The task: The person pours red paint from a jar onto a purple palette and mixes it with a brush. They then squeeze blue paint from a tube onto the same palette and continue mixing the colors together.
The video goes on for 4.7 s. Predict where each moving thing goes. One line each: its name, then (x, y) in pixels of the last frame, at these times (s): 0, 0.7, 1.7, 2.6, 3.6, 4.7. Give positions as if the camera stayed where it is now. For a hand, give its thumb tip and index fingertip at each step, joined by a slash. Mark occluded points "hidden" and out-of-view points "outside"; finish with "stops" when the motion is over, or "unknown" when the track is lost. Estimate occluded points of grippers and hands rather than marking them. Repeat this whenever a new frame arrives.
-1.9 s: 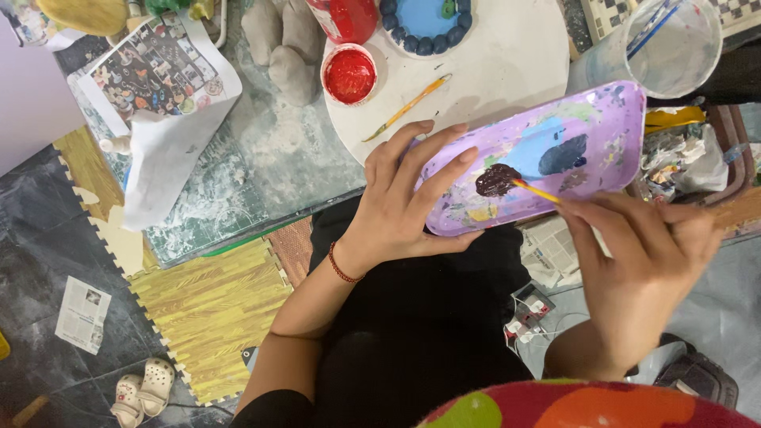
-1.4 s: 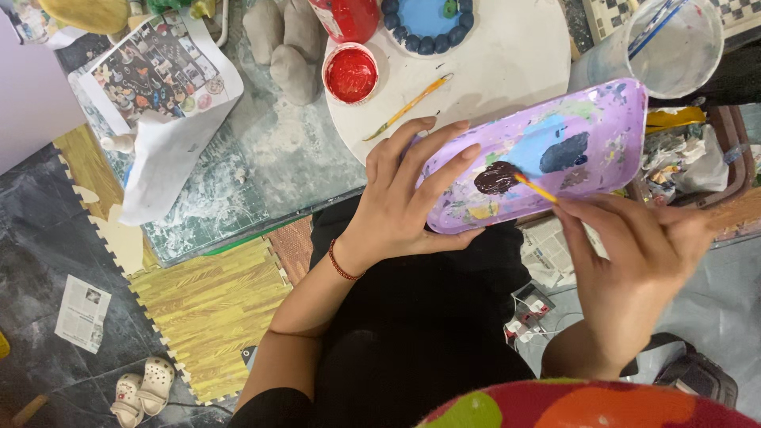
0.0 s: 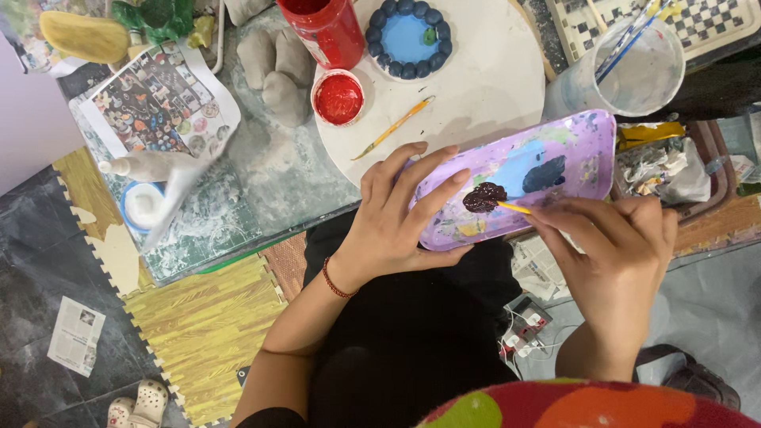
purple plastic palette tray: (515, 181) (520, 182) (522, 186) (525, 185) (516, 180) (480, 161)
yellow paintbrush: (516, 208) (519, 208) (518, 213) (523, 212) (520, 210) (489, 187)
left hand: (467, 246)/(462, 172) (469, 247)/(466, 174) (471, 248)/(468, 177) (471, 249)/(463, 174) (468, 248)/(457, 169) (448, 224)/(432, 141)
right hand: (532, 217)/(548, 212) (538, 215)/(551, 212) (532, 220)/(549, 219) (537, 219)/(552, 214) (530, 220)/(545, 218) (499, 197)/(509, 187)

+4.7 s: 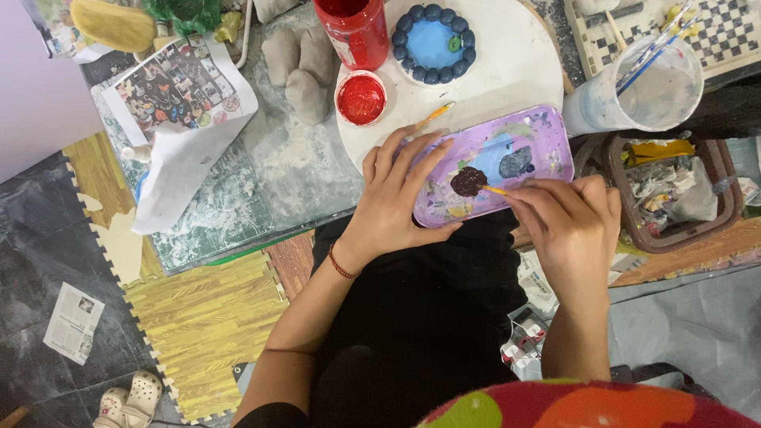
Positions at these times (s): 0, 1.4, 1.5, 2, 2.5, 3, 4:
yellow paintbrush: (498, 191) (516, 205) stops
red paint jar: (354, 30) (354, 30) (354, 30) (354, 30) (354, 30) (354, 30) (361, 12)
white jar lid with red paint inside: (360, 99) (360, 99) (360, 99) (360, 99) (360, 99) (360, 99) (317, 16)
left hand: (455, 227)/(445, 145) (459, 184)/(468, 168) (473, 181)/(474, 168) (464, 151)/(467, 141) (454, 171)/(458, 156) (379, 113)/(325, 74) (353, 51)/outside
right hand: (506, 202)/(517, 192) (616, 193)/(625, 194) (641, 187)/(648, 181) (653, 108)/(697, 75) (601, 108)/(653, 53) (520, 182)/(531, 145) (354, 70)/outside

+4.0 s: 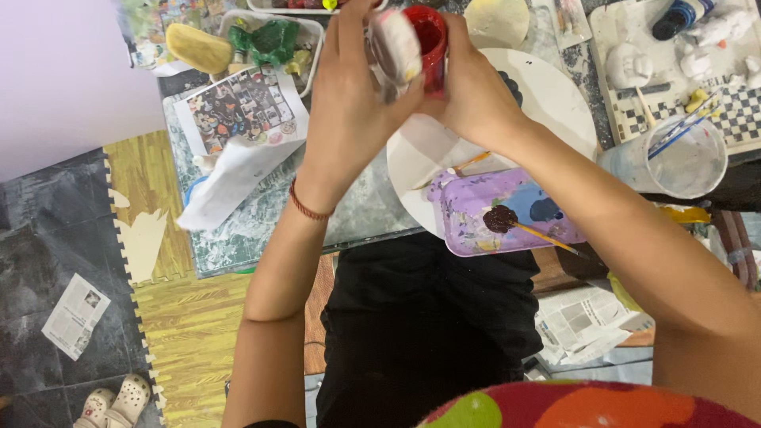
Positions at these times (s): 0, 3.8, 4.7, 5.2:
red paint jar: (426, 50) outside outside hidden
white jar lid with red paint inside: (396, 46) outside outside hidden
blue paint tube: (692, 8) outside outside (733, 277)
black paint tube cap: (664, 27) (666, 25) outside (611, 258)
left hand: (417, 79)/outside outside (749, 10)/outside (640, 302)/(637, 241)
right hand: (408, 98)/(431, 13) outside outside outside

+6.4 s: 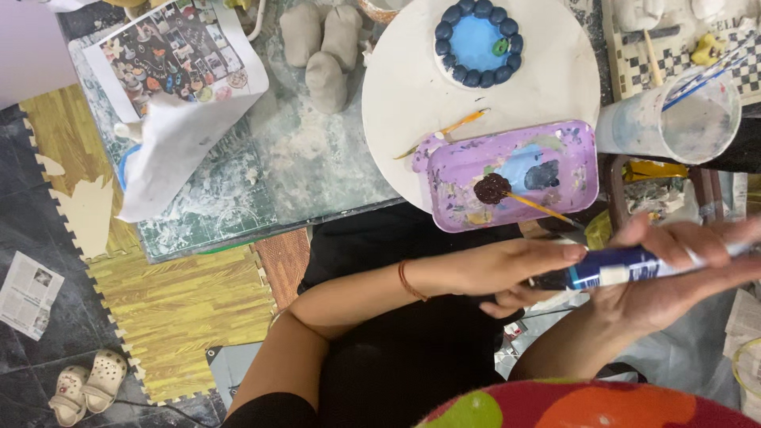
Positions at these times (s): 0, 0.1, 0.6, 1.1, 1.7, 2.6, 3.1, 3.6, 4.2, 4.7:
purple plastic palette tray: (512, 175) (512, 175) (512, 175) (512, 175) (512, 175) (520, 157) (504, 183) stops
blue paint tube: (652, 260) (651, 269) (654, 265) (651, 240) (636, 202) (617, 151) (599, 141) (591, 138) stops
black paint tube cap: (549, 279) (548, 284) (559, 289) (532, 278) (432, 172) (459, 188) (459, 166) (513, 138) (525, 136) (526, 131)
left hand: (568, 252)/(551, 288) (573, 258)/(559, 290) (576, 268)/(577, 303) (551, 257)/(562, 273) (470, 186)/(450, 151) (494, 199)/(473, 165) (487, 165)/(475, 154) (544, 170)/(526, 126) (547, 177)/(537, 133) (542, 165)/(534, 131)
right hand: outside/(741, 228) outside/(751, 234) (758, 251)/(702, 225) (746, 232)/(700, 204) (679, 191)/(666, 171) (670, 140)/(653, 129) (624, 122)/(601, 119) (636, 112)/(605, 117) (625, 108)/(602, 122) (616, 113)/(603, 128)

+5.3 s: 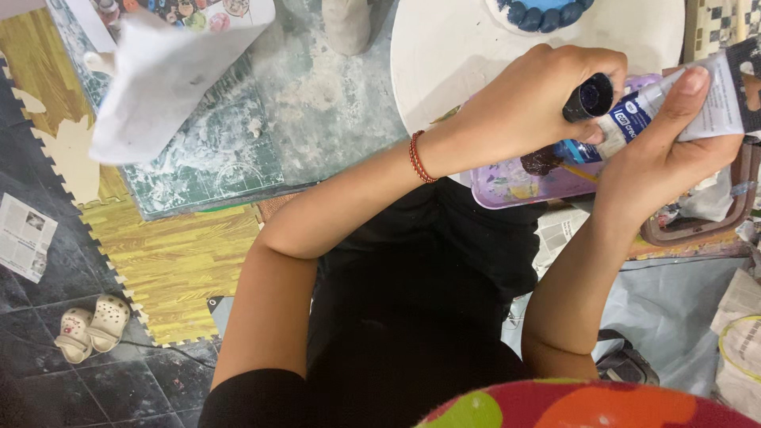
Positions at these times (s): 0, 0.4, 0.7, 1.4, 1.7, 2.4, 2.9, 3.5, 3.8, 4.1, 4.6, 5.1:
blue paint tube: (658, 109) (655, 108) (652, 107) (658, 106) (681, 111) (673, 121) (671, 122) (671, 119) (671, 119) (672, 119) (663, 121) (664, 121)
right hand: (693, 90)/(668, 98) (702, 67)/(683, 77) (704, 62)/(681, 73) (704, 65)/(683, 75) (609, 133)/(645, 112) (597, 144)/(623, 132) (598, 146)/(623, 134) (593, 145)/(615, 128) (591, 142)/(610, 128) (593, 147)/(611, 136) stops

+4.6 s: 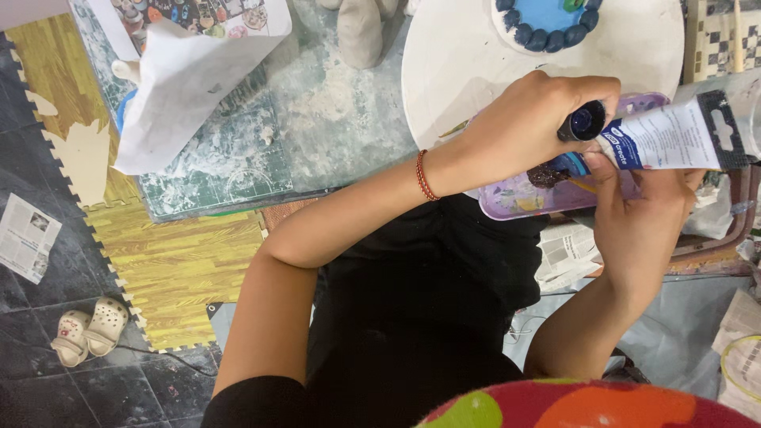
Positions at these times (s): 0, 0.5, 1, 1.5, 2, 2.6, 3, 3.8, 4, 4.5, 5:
blue paint tube: (660, 138) (661, 138) (663, 138) (669, 138) (667, 139) (663, 137) (664, 138) (657, 140) (656, 142) (655, 146) (693, 166)
black paint tube cap: (583, 121) (583, 121) (584, 121) (588, 119) (589, 121) (588, 120) (588, 120) (588, 121) (587, 122) (588, 123) (598, 113)
left hand: (602, 149)/(596, 114) (606, 147)/(596, 117) (606, 136)/(597, 112) (606, 140)/(601, 113) (608, 152)/(607, 114) (604, 132)/(600, 115) (603, 136)/(599, 112) (608, 135)/(603, 111) (607, 135)/(602, 113) (613, 140)/(602, 115) (630, 171)/(631, 105)
right hand: (593, 162)/(609, 149) (591, 160)/(613, 150) (593, 153)/(612, 145) (600, 157)/(625, 146) (599, 161)/(621, 153) (597, 156)/(621, 148) (598, 154)/(618, 149) (601, 159)/(620, 147) (600, 156)/(618, 147) (603, 164)/(619, 151) (648, 164)/(675, 150)

